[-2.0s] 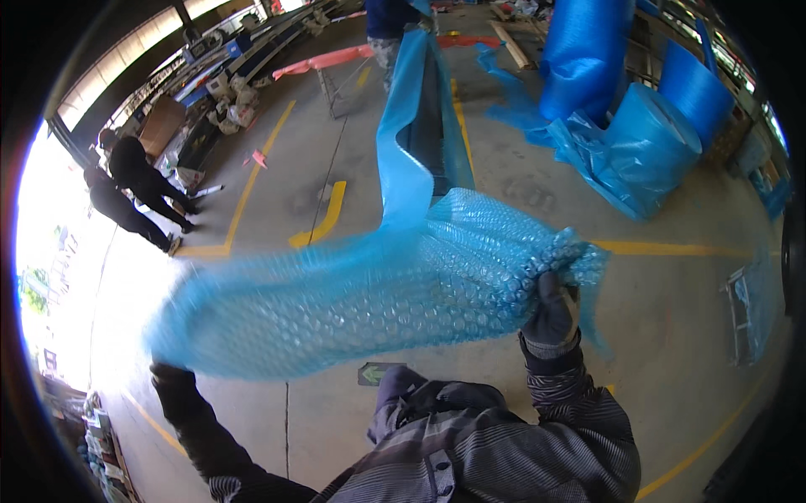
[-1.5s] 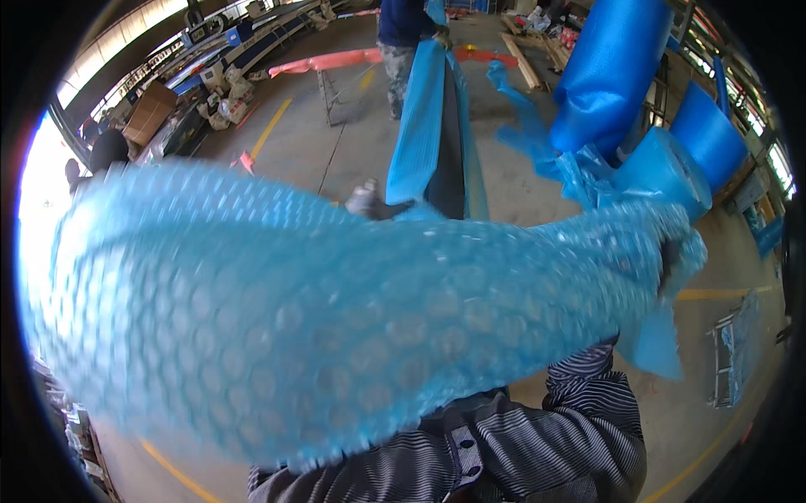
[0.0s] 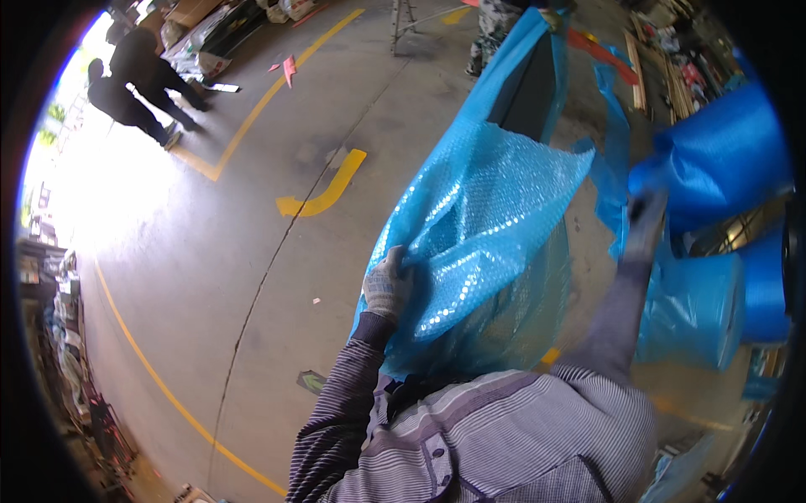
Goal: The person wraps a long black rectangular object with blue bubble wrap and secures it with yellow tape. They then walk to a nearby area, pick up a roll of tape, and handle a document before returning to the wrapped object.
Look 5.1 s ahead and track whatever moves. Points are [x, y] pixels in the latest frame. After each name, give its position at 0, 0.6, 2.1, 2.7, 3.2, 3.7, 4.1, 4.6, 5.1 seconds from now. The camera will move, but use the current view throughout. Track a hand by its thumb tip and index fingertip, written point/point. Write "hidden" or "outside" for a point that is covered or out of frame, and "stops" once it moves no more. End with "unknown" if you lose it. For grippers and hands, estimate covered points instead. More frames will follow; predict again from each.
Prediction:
long blue bubble wrap sheet: [460, 157] [455, 167] [531, 188] [520, 180] [538, 168] [537, 153] [532, 156] [484, 213] [466, 251]
short blue bubble wrap piece: [485, 226] [476, 224] [487, 231] [484, 224] [463, 208] hidden hidden hidden hidden
left hand: [409, 266]/[401, 248] [394, 272]/[398, 258] [445, 295]/[451, 247] [521, 259]/[532, 232] [518, 255]/[516, 250] [448, 176]/[451, 151] [459, 172]/[469, 163] [479, 206]/[474, 186] [485, 201]/[480, 177]
right hand: [630, 180]/[619, 188] [407, 201]/[418, 187] [571, 214]/[567, 215] [549, 209]/[546, 208] [551, 202]/[548, 204] [471, 183]/[488, 165] [444, 184]/[444, 169] [448, 263]/[443, 233] [485, 341]/[489, 324]

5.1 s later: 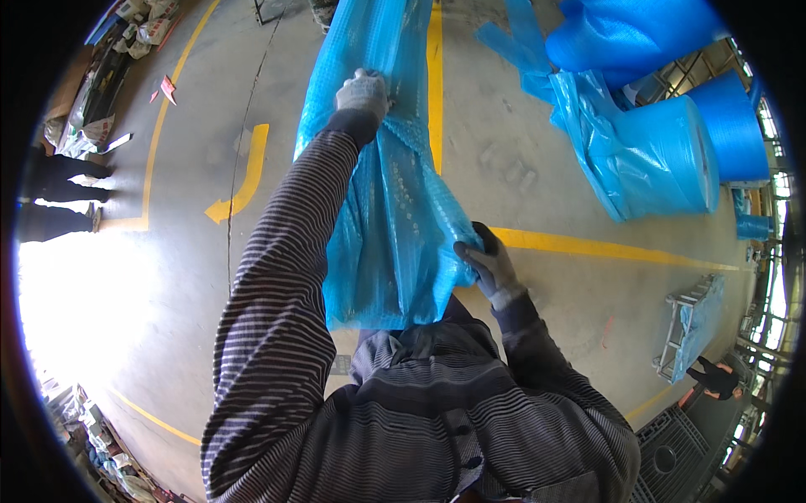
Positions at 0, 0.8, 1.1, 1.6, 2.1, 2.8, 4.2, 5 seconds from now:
long blue bubble wrap sheet: [384, 157] [388, 140] [375, 154] [339, 152] [380, 59] outside outside outside
left hand: [390, 103]/[375, 83] [386, 111]/[373, 83] [382, 105]/[364, 73] [353, 228]/[349, 217] [354, 249]/[352, 229] [405, 4]/outside [404, 50]/[396, 44] outside
right hand: [451, 244]/[448, 225] [466, 227]/[464, 217] [331, 266]/[335, 245] [346, 280]/[340, 258] [380, 106]/[378, 95] [371, 75]/[365, 73] outside outside

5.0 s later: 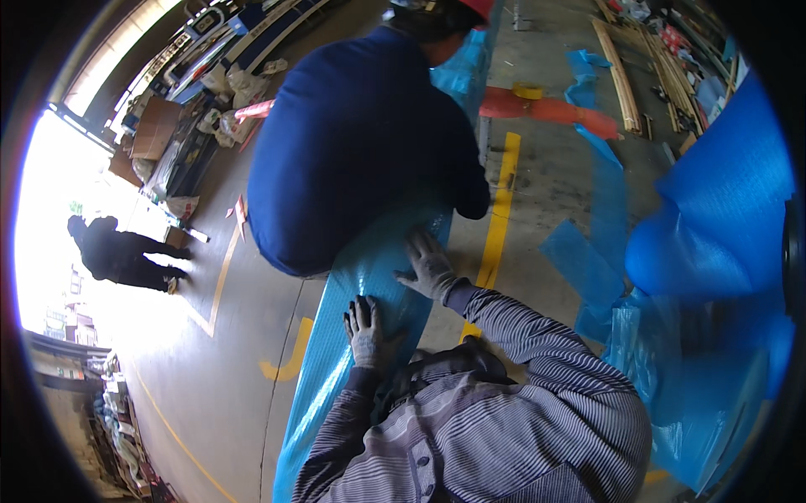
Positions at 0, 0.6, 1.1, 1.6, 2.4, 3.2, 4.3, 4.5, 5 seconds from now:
left hand: [401, 331]/[371, 295] [398, 329]/[375, 299] [398, 328]/[376, 298] [398, 329]/[376, 299] [399, 328]/[377, 298] [398, 337]/[375, 309] [390, 367]/[364, 342] [390, 376]/[356, 345] [376, 409]/[329, 389]
right hand: [396, 274]/[406, 235] [395, 275]/[404, 236] [395, 274]/[406, 233] [397, 275]/[405, 234] [398, 274]/[408, 236] [398, 332]/[391, 293] [388, 340]/[376, 331] [394, 340]/[388, 323] [402, 329]/[399, 312]

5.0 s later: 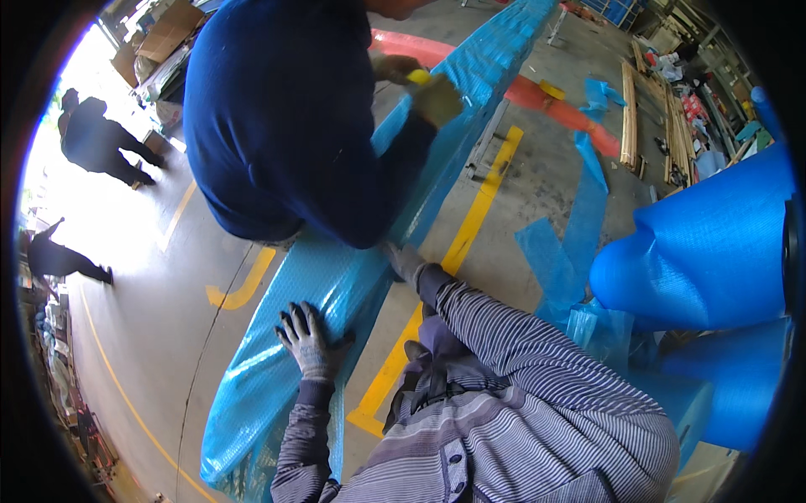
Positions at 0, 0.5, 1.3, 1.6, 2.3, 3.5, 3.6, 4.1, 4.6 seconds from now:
right hand: [386, 260]/[386, 243] [383, 257]/[387, 240] [363, 260]/[367, 243] [369, 257]/[367, 240] [400, 282]/[407, 270] [452, 321]/[464, 312] [451, 319]/[464, 310] [462, 296]/[475, 286] [480, 314]/[497, 307]

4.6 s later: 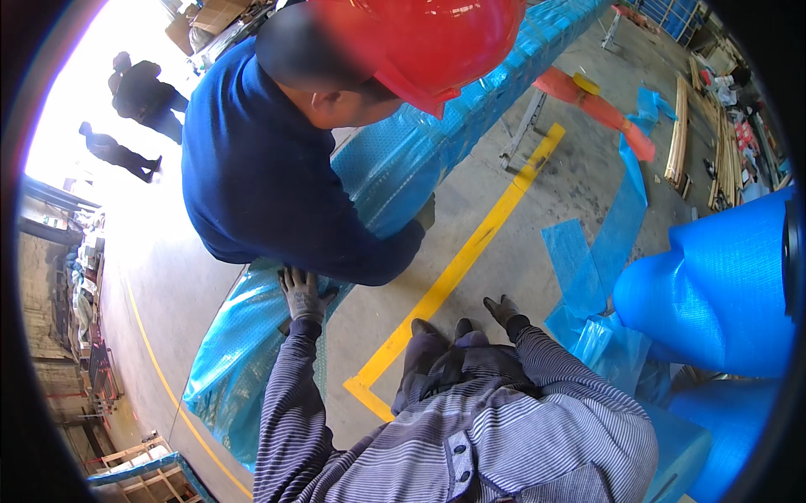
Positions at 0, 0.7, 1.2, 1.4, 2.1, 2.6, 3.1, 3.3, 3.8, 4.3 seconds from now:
long blue bubble wrap sheet: [390, 170] [390, 170] [390, 170] [390, 170] [390, 170] [251, 327] [221, 364] [210, 369] [213, 347] [219, 361]
left hand: [333, 294]/[310, 260] [334, 293]/[311, 257] [336, 292]/[310, 254] [338, 292]/[311, 254] [341, 288]/[318, 265] [337, 292]/[314, 260] [242, 351]/[232, 323] [222, 345]/[222, 331] [226, 353]/[233, 344] [257, 360]/[267, 345]
right hand: [481, 299]/[503, 298] [471, 306]/[489, 297] [473, 304]/[494, 300] [471, 306]/[490, 300] [422, 328]/[438, 313] [318, 348]/[320, 333] [290, 389]/[293, 378] [261, 373]/[263, 365] [249, 359]/[248, 340] [242, 407]/[238, 382]

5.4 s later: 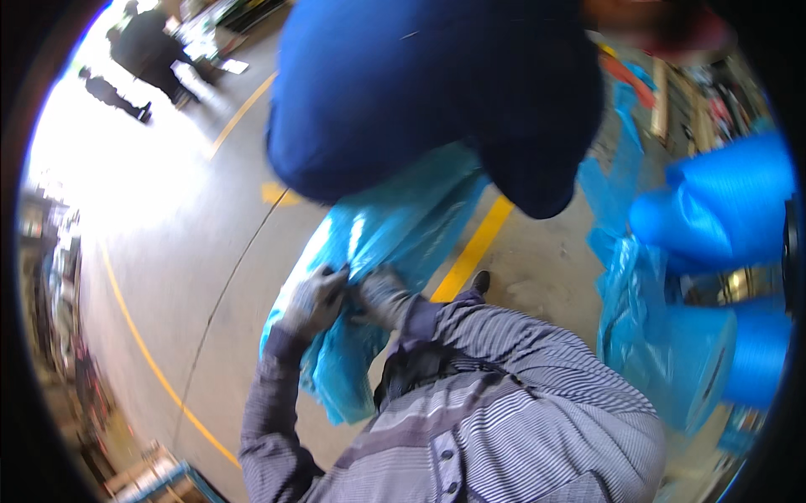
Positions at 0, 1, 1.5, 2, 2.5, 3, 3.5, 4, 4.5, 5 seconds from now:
long blue bubble wrap sheet: [403, 220] [432, 166] [447, 169] [467, 138] [460, 144] [443, 150] [455, 145] [451, 148] [445, 156] [444, 153]
left hand: [338, 292]/[349, 270] [360, 319]/[351, 276] [372, 325]/[355, 280] [365, 321]/[349, 278] [360, 321]/[344, 281] stops
right hand: [354, 321]/[350, 288] [398, 281]/[385, 246] [403, 276]/[391, 242] [390, 274]/[380, 241] [387, 274]/[376, 242] [390, 277]/[378, 243] [400, 272]/[391, 235] [587, 198]/[594, 189] [497, 293]/[501, 279] [487, 307]/[491, 291]

